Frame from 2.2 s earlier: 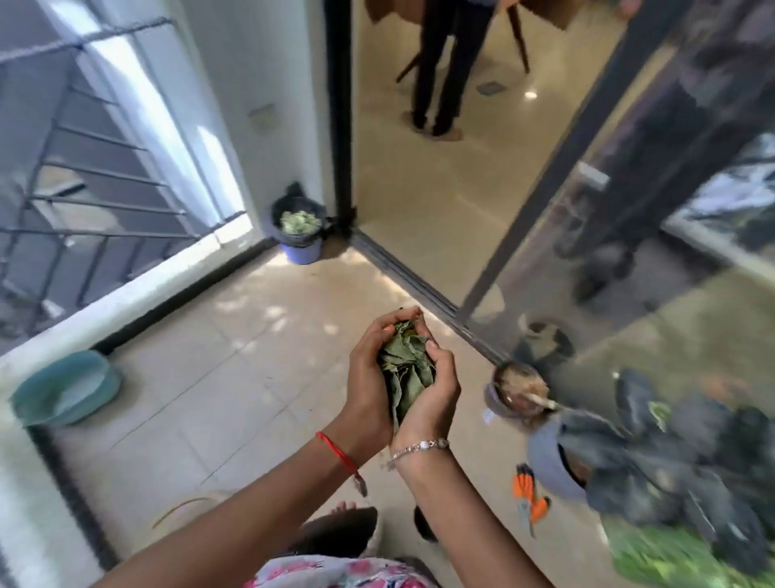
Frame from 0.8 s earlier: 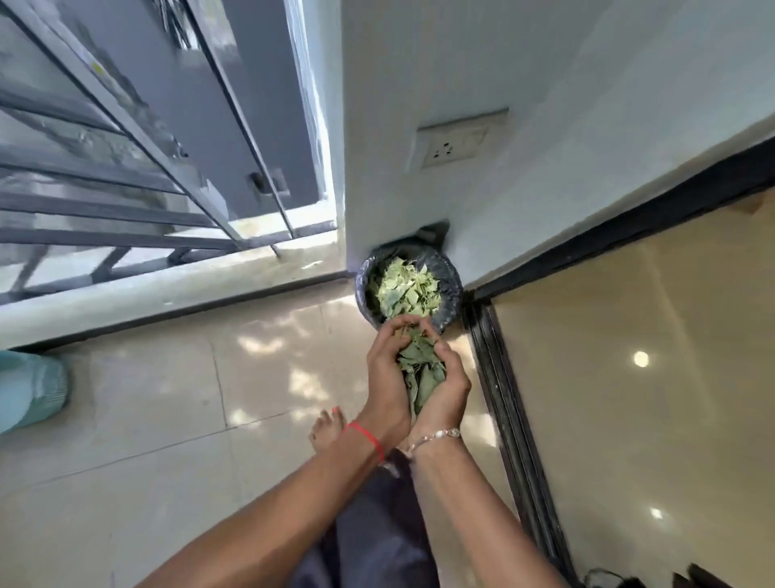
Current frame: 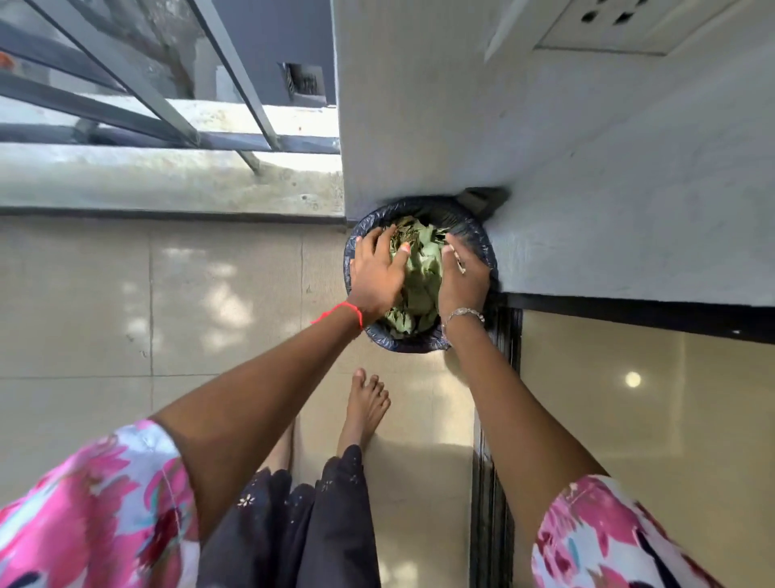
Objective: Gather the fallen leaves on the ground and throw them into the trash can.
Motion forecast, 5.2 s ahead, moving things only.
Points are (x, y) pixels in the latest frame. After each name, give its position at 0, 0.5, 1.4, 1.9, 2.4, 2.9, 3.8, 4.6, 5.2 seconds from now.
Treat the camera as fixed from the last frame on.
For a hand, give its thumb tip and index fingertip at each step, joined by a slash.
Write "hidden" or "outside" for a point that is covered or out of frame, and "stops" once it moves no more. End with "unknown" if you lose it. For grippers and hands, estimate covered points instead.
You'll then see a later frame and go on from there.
handful of green leaves: (420, 274) (386, 307) hidden hidden hidden hidden hidden hidden hidden
left hand: (405, 241)/(393, 223) (211, 338)/(194, 268) unknown
right hand: (447, 249)/(446, 236) (230, 333)/(220, 267) unknown

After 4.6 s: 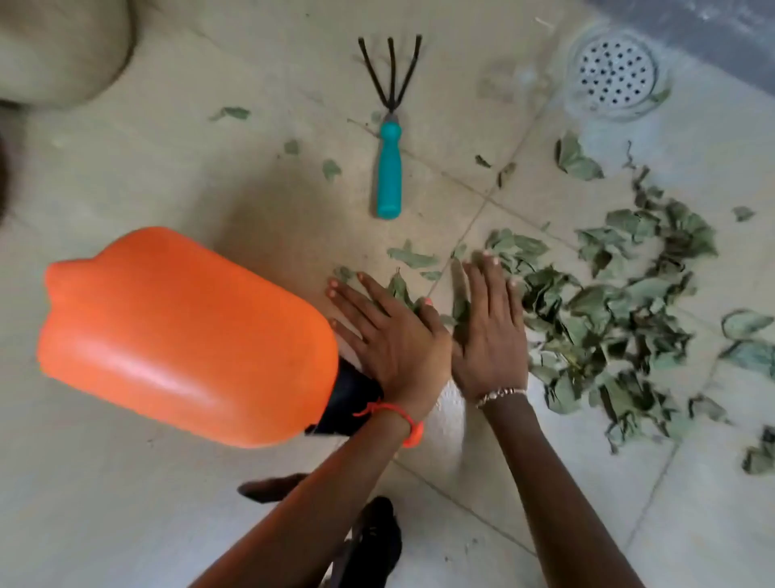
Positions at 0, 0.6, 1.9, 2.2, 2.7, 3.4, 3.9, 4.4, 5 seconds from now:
bunch of dry green leaves: (612, 315) (612, 315) (612, 315) (612, 315) (621, 315) (599, 315) (580, 303) (570, 304) (569, 331)
left hand: (424, 306)/(359, 279) (413, 247)/(349, 225) (357, 176)/(346, 130) (368, 230)/(352, 181) (488, 315)/(475, 257) (591, 301)/(576, 263) (576, 245)/(567, 205) (591, 167)/(573, 110) (593, 172)/(566, 109)
right hand: (434, 307)/(464, 266) (446, 307)/(478, 257) (442, 307)/(470, 267) (443, 305)/(468, 263) (546, 328)/(559, 296) (756, 409)/outside (772, 357)/outside (736, 217)/(767, 201) (634, 106)/(639, 94)

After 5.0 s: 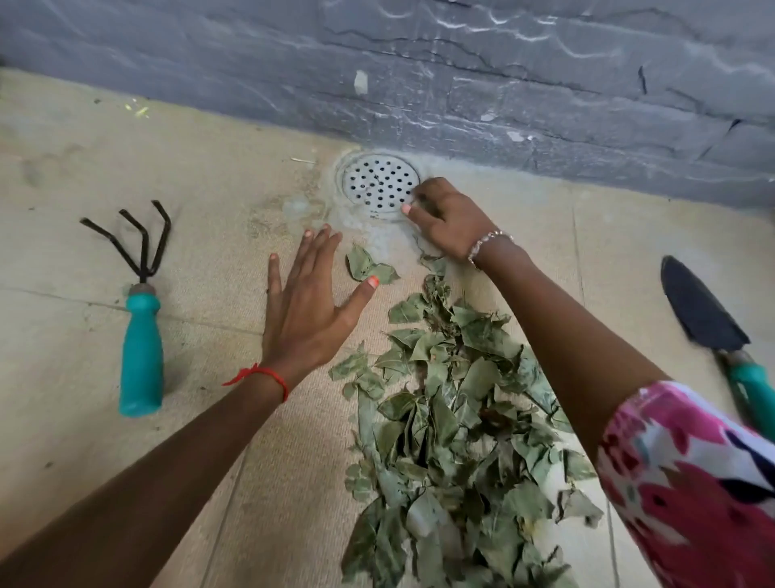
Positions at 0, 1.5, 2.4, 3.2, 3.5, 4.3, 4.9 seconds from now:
bunch of dry green leaves: (454, 443) (443, 467) (469, 489) (433, 461) (404, 501) (388, 496) (353, 507)
left hand: (375, 279)/(338, 225) (451, 400)/(441, 337) (546, 451)/(548, 394) (391, 408)/(383, 356) (384, 453)/(362, 381) (409, 432)/(431, 432) (363, 450)/(338, 422)
right hand: (403, 205)/(409, 193) (465, 403)/(450, 363) outside (495, 429)/(522, 371) (448, 479)/(433, 423) (426, 464)/(405, 428) (372, 448)/(411, 371)

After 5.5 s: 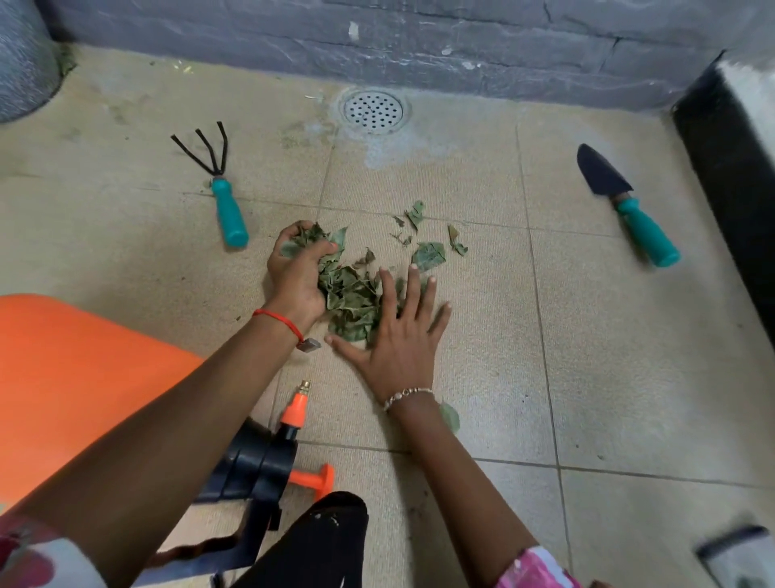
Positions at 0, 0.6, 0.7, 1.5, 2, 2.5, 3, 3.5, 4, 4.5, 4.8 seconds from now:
bunch of dry green leaves: (345, 289) (366, 274) (370, 272) (334, 258) (335, 266) (312, 268) (308, 271) (320, 275) (334, 275) (348, 334) (330, 328)
left hand: (339, 247)/(316, 226) (363, 245)/(363, 230) (371, 237)/(373, 228) (350, 252)/(327, 215) (344, 261)/(324, 223) (319, 266)/(296, 224) (304, 271)/(289, 230) (332, 272)/(304, 241) (353, 269)/(349, 248) (364, 327)/(355, 300) (343, 311)/(342, 293)
right hand: (326, 332)/(388, 269) (361, 296)/(368, 245) (355, 288)/(371, 239) (411, 209)/(412, 198) (457, 250)/(449, 241) (337, 316)/(391, 226) (320, 291)/(312, 256) (361, 266)/(357, 256) (370, 230)/(342, 245) (378, 301)/(351, 300) (352, 298)/(328, 284)

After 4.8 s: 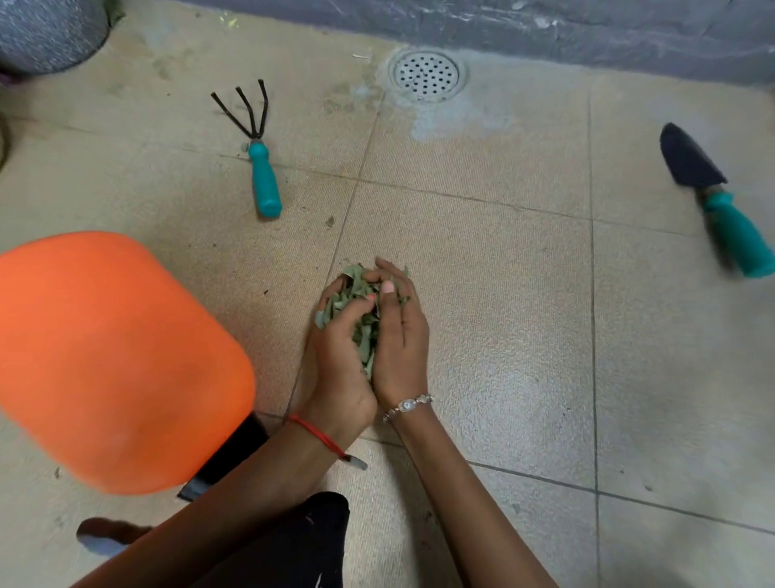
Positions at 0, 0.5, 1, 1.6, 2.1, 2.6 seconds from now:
bunch of dry green leaves: (358, 313) (291, 256) (297, 237) (303, 291) (285, 271) (279, 270)
left hand: (374, 296)/(375, 276) (304, 236)/(300, 215) (328, 229)/(342, 203) (315, 281)/(321, 265) (294, 269)/(294, 254) (287, 267)/(287, 248)
right hand: (386, 283)/(361, 266) (319, 230)/(293, 226) (315, 229)/(316, 183) (319, 244)/(321, 217) (304, 336)/(358, 241) (318, 267)/(304, 248)

